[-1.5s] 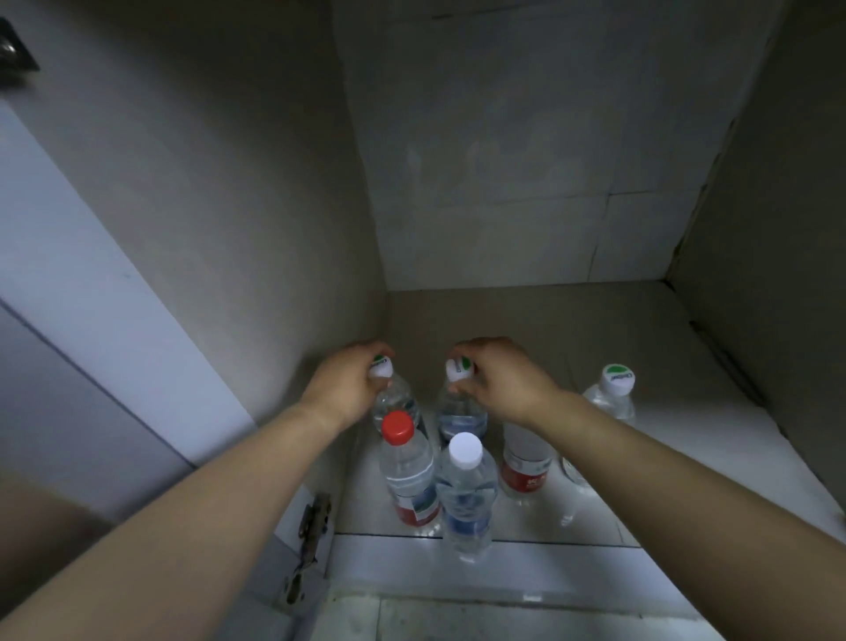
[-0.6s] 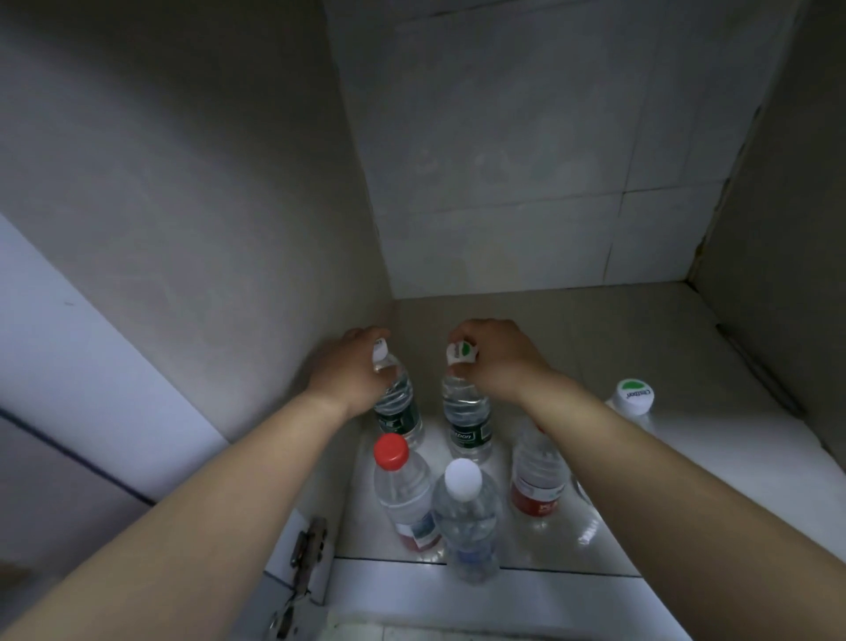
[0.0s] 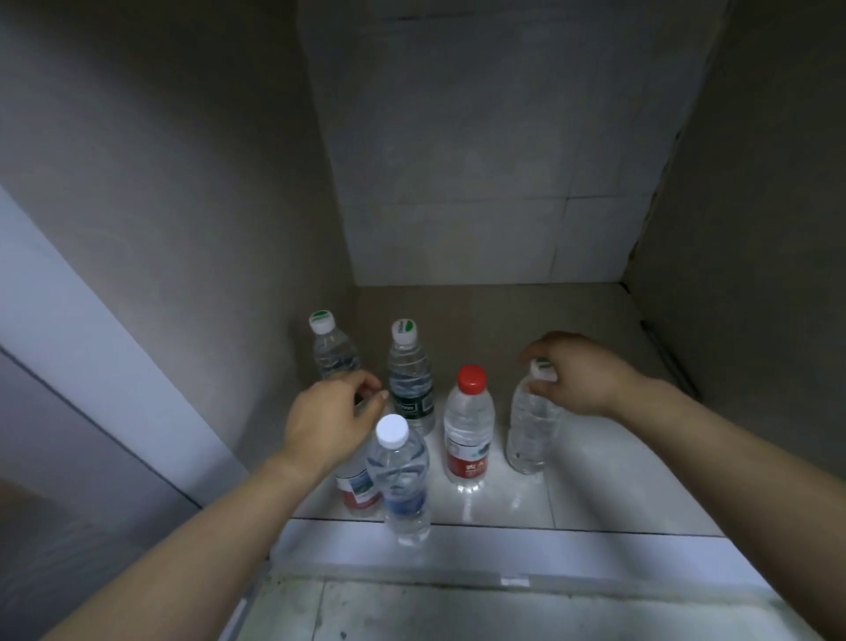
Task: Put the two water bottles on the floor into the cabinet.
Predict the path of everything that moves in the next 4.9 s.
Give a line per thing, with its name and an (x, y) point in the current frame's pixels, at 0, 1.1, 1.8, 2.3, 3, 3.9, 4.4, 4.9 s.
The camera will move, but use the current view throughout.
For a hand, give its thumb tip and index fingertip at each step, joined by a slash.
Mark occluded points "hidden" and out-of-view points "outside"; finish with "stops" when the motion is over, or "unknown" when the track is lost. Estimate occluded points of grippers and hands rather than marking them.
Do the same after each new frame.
green-label water bottle: (411, 378) (390, 358) (375, 346) stops
clear bottle with white-green cap: (534, 420) (440, 365) (420, 369) (414, 366) stops
red-cap bottle with picture label: (354, 476) (354, 476) (354, 476) (354, 476) (341, 430) (330, 413) stops
red-cap bottle with red label: (468, 427) (468, 427) (468, 427) (468, 427) (439, 420) (431, 413) (451, 416) (452, 414)
blue-label water bottle: (400, 480) (400, 480) (400, 480) (400, 480) (400, 480) (400, 480) (400, 480) (395, 460)
left hand: (386, 387)/(380, 382) (372, 326)/(379, 304) (356, 362)/(363, 355) (359, 363)/(364, 359) (339, 386)/(332, 355) (328, 389)/(315, 340) (373, 428)/(377, 405) (394, 444)/(389, 401)
right hand: (522, 382)/(520, 354) (431, 336)/(427, 316) (411, 336)/(402, 311) (423, 365)/(426, 343) (424, 393)/(418, 365) (416, 387)/(412, 353) (446, 383)/(445, 355) (450, 382)/(446, 353)

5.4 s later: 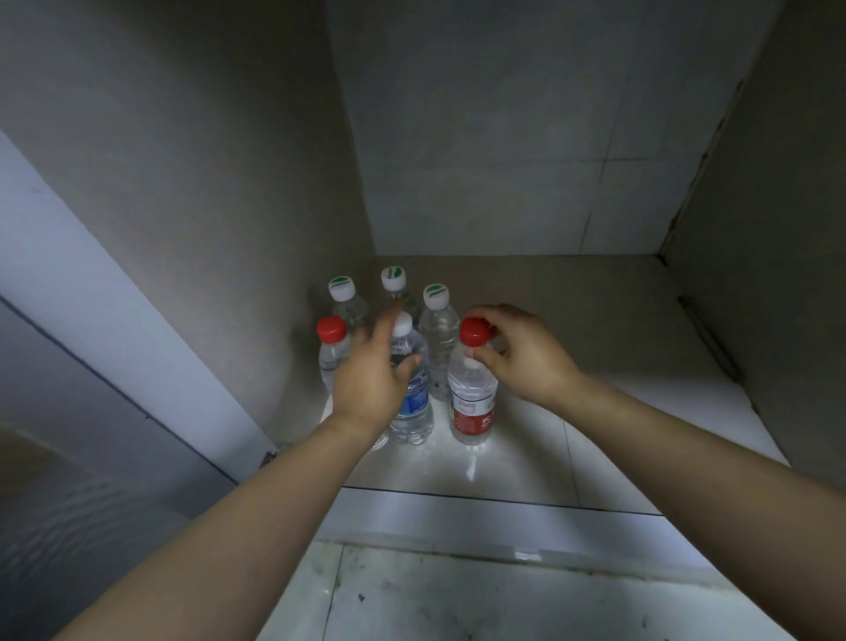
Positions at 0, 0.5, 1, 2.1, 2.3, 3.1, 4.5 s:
clear bottle with white-green cap: (439, 337) (439, 337) (439, 337) (434, 323) (436, 320) (433, 313) (433, 313)
red-cap bottle with red label: (473, 382) (474, 382) (447, 385) (451, 376) (451, 376) (451, 376) (443, 374)
left hand: (418, 350)/(398, 298) (400, 335)/(397, 315) (389, 334)/(388, 308) (369, 296)/(366, 289) (369, 296)/(366, 288) (347, 291)/(345, 273) (330, 347)/(329, 312)
right hand: (467, 349)/(466, 315) (470, 356)/(468, 317) (439, 345)/(437, 312) (439, 303)/(437, 286) (444, 302)/(436, 285) (391, 288)/(387, 272) (435, 337)/(432, 314)

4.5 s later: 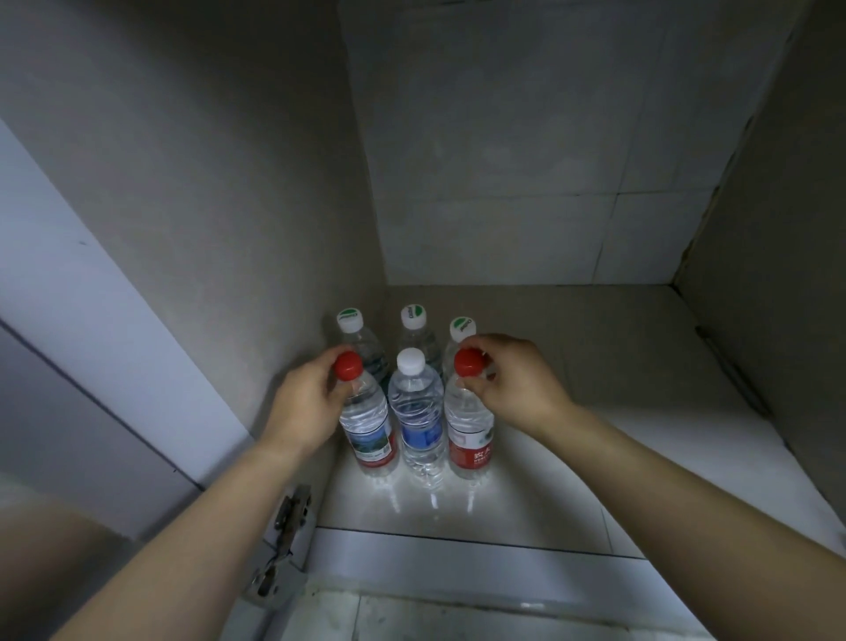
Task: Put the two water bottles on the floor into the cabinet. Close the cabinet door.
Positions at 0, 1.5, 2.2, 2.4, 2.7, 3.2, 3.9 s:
red-cap bottle with picture label: (366, 416) (346, 393) stops
cabinet door with two knobs: (66, 496) (66, 496) (66, 496) outside (130, 608) outside (399, 556)

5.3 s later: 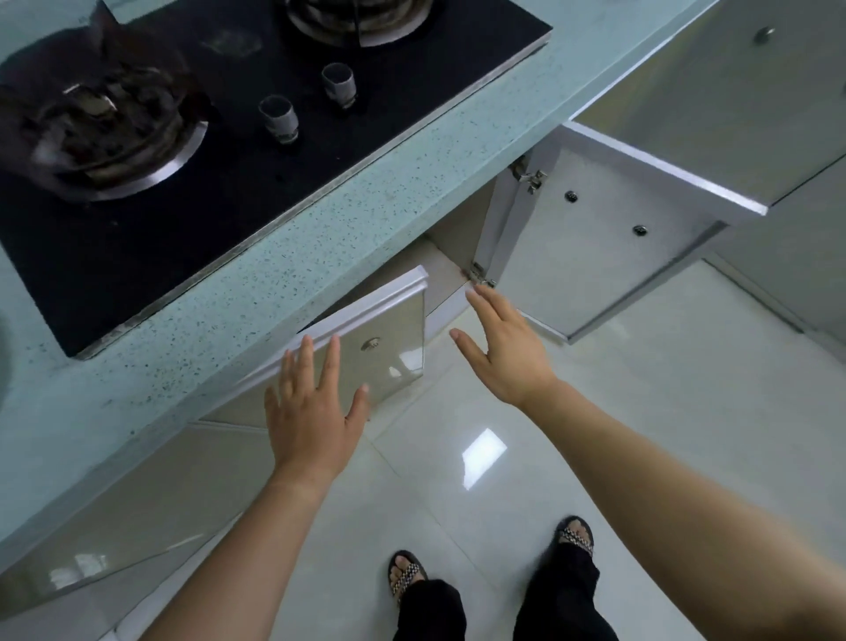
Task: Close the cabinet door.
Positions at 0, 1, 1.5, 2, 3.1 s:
cabinet door with two knobs: (337, 357) (293, 378) stops
cabinet door with two knobs: (615, 231) (738, 181) (673, 227) (579, 223) (527, 200)
left hand: (362, 385)/(334, 338) (704, 171)/(655, 153) (630, 237)/(608, 212) (517, 261)/(507, 246) (473, 281)/(428, 248)
right hand: (454, 328)/(468, 289) (758, 223)/(747, 205) (713, 238)/(696, 215) (534, 248)/(520, 226) (490, 255)/(475, 206)

